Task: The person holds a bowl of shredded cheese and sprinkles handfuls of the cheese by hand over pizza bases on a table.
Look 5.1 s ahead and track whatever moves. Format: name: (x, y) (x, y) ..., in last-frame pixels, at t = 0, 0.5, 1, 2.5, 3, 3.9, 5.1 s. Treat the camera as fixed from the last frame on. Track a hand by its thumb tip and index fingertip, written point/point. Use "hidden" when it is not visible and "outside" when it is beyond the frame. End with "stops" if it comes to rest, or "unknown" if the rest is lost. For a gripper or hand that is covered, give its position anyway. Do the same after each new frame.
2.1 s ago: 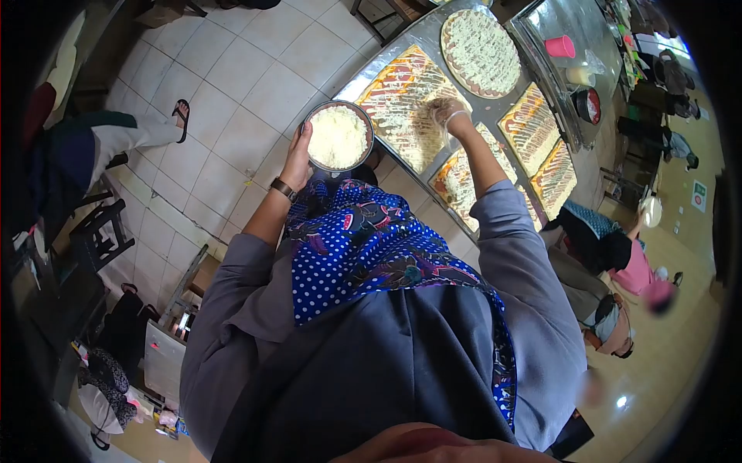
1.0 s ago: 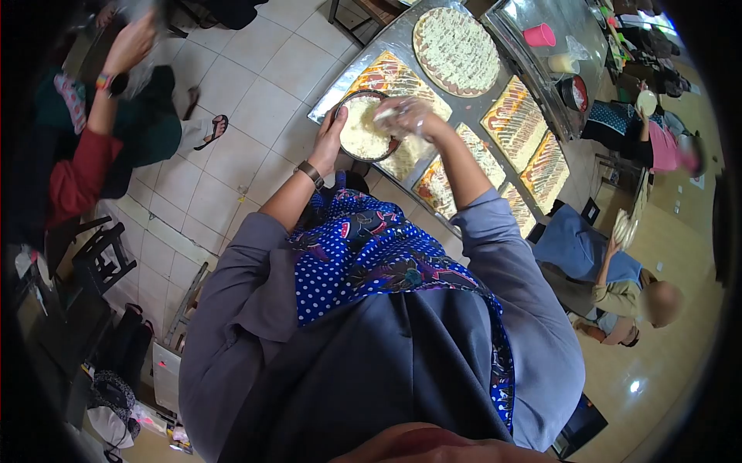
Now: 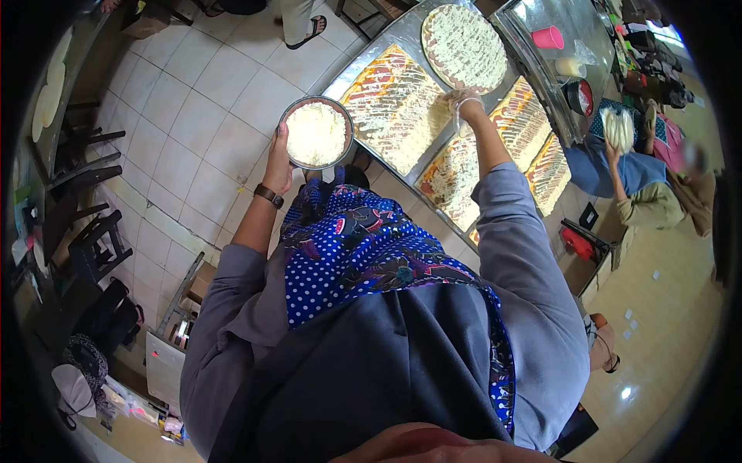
dark bowl of shredded cheese: (317, 133) (314, 141) (308, 149) (389, 69) (351, 27) (359, 46) (370, 65)
left hand: (281, 123)/(295, 120) (280, 129)/(296, 124) (274, 135)/(292, 129) (378, 37)/(384, 50) outside/(349, 12) (354, 14)/(362, 30) (368, 32)/(372, 47)
right hand: (447, 101)/(446, 98) (427, 135)/(424, 134) (413, 148)/(411, 146) (438, 121)/(436, 116) (455, 117)/(455, 114) (426, 150)/(423, 148) (407, 92)/(408, 86)

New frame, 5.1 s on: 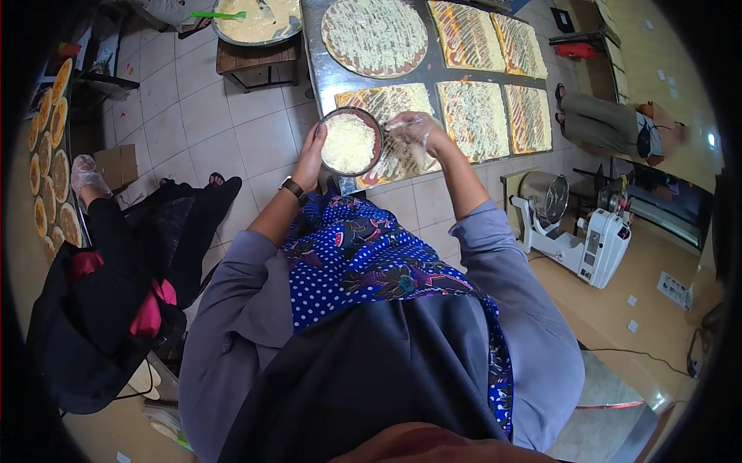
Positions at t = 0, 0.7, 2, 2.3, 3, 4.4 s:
dark bowl of shredded cheese: (349, 141) (308, 144) (303, 158) (312, 157) (337, 145) (317, 169)
left hand: (321, 126)/(330, 123) (274, 137)/(289, 133) (270, 150)/(284, 146) (281, 147)/(294, 143) (308, 130)/(317, 126) (291, 155)/(301, 153)
right hand: (394, 134)/(388, 127) (406, 83)/(400, 84) (360, 120)/(355, 119) (364, 122)/(357, 119) (360, 143)/(352, 136) (374, 167)/(372, 164)

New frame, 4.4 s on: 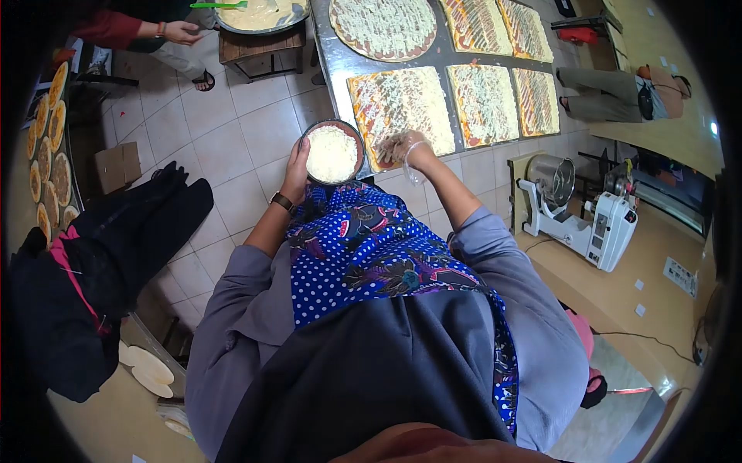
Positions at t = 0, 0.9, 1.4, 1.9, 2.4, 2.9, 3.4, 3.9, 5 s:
dark bowl of shredded cheese: (332, 152) (360, 137) (337, 137) (343, 139) (340, 137) (372, 129) (383, 125) (340, 133) (336, 138)
left hand: (305, 138)/(314, 137) (334, 120)/(339, 117) (308, 123)/(319, 121) (312, 126)/(322, 122) (310, 127)/(322, 123) (344, 116)/(350, 113) (360, 108)/(361, 107) (311, 120)/(322, 117) (306, 128)/(318, 124)
right hand: (389, 149)/(385, 147) (359, 149)/(352, 139) (410, 142)/(403, 139) (426, 120)/(425, 118) (405, 71)/(406, 69) (366, 147)/(364, 127) (427, 108)/(424, 101) (433, 145)/(431, 145) (392, 95)/(389, 90)

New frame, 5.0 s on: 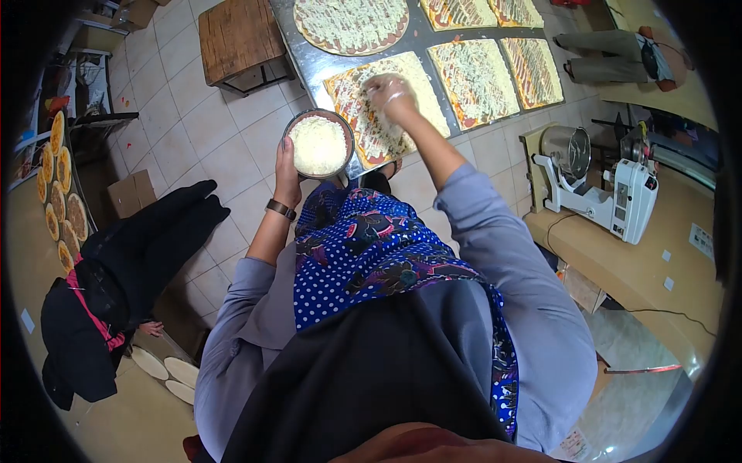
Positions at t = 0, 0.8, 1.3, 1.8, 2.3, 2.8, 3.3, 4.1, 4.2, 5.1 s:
dark bowl of shredded cheese: (318, 144) (335, 124) (311, 133) (298, 138) (308, 134) (326, 133) (403, 134) (511, 108) (518, 102) (500, 65)
left hand: (285, 139)/(299, 132) (304, 115)/(312, 112) (276, 128)/(291, 121) (263, 136)/(279, 129) (273, 129)/(290, 122) (293, 124)/(307, 119) (374, 112)/(380, 109) (500, 92)/(491, 91) (509, 85)/(499, 87) (489, 48)/(479, 53)
right hand: (367, 90)/(364, 84) (383, 106)/(380, 102) (429, 76)/(426, 75) (415, 50)/(417, 50) (444, 114)/(448, 117) (435, 128)/(432, 123) (384, 149)/(375, 130) (511, 129)/(507, 112) (515, 124)/(507, 112) (520, 50)/(516, 49)

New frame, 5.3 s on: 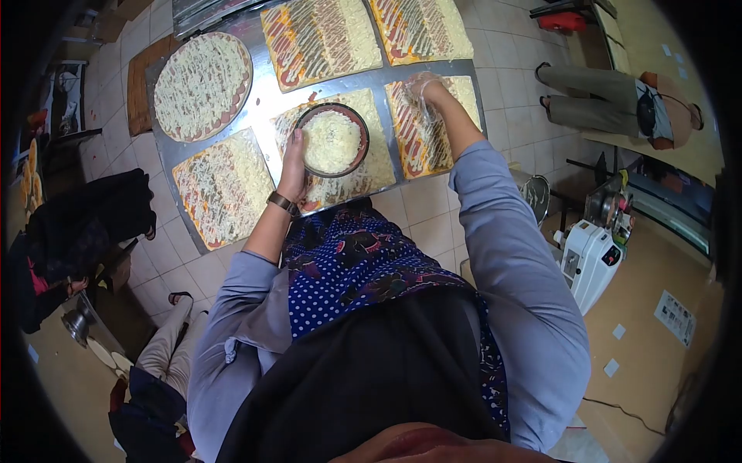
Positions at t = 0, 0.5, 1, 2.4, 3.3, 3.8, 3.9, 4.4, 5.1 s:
dark bowl of shredded cheese: (332, 140) (331, 154) (338, 158) (345, 164) (403, 140) (389, 129) (378, 129) (339, 136) (346, 142)
left hand: (297, 130)/(310, 126) (297, 143)/(309, 139) (306, 143)/(317, 142) (316, 149)/(327, 147) (382, 119)/(379, 116) (364, 109)/(367, 109) (349, 113)/(353, 112) (305, 128)/(318, 124) (313, 130)/(323, 125)
right hand: (404, 89)/(406, 84) (414, 119)/(416, 118) (419, 140)/(417, 136) (445, 144)/(443, 138) (392, 150)/(389, 138) (457, 129)/(449, 119) (457, 111)/(453, 105) (434, 89)/(428, 83) (451, 127)/(450, 125)

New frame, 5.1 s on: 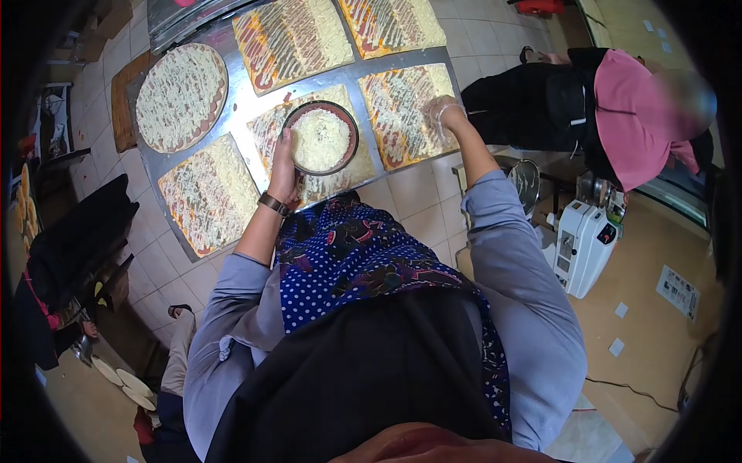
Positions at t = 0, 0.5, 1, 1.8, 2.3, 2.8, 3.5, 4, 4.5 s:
dark bowl of shredded cheese: (320, 138) (328, 143) (337, 153) (386, 141) (375, 127) (349, 131) (371, 136) (395, 131) (374, 115)
left hand: (286, 129)/(297, 123) (295, 130)/(307, 127) (306, 139)/(315, 137) (360, 123)/(363, 124) (351, 111)/(350, 109) (318, 120)/(324, 118) (346, 118)/(346, 117) (371, 110)/(376, 111) (347, 99)/(353, 100)
right hand: (429, 116)/(428, 113) (409, 136)/(400, 129) (415, 150)/(410, 146) (371, 161)/(370, 146) (438, 107)/(435, 103) (418, 73)/(417, 74) (420, 114)/(413, 112) (375, 149)/(371, 134) (449, 114)/(445, 110)

